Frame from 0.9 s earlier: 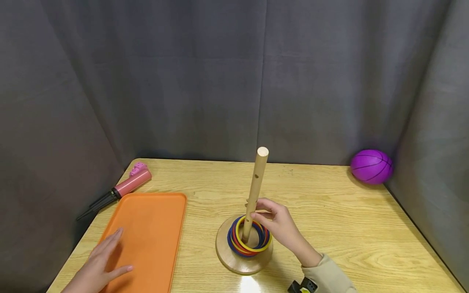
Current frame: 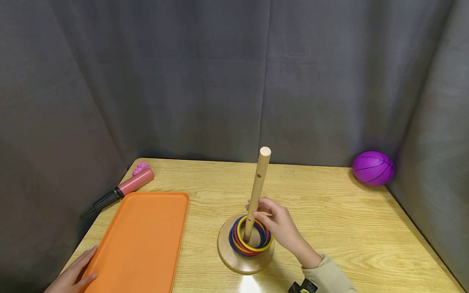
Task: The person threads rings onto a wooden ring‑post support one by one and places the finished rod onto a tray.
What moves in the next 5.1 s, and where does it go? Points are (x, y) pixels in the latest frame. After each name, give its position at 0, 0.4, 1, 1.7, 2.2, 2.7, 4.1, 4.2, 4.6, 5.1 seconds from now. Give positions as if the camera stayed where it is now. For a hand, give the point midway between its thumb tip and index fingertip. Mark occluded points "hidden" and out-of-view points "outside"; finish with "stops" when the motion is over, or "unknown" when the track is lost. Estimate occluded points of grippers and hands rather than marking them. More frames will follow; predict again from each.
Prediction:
wooden ring post with colored rings: (248, 229) (248, 229) (262, 222) (274, 218) (274, 216) (272, 215) (259, 214) stops
orange plastic tray: (140, 243) (140, 243) (150, 241) (183, 234) (210, 229) (232, 228) (254, 228) stops
left hand: (109, 252) (108, 254) (116, 254) (153, 242) (178, 236) (201, 235) (222, 234) stops
right hand: (249, 204) (250, 204) (265, 198) (278, 193) (279, 191) (277, 190) (261, 189) stops

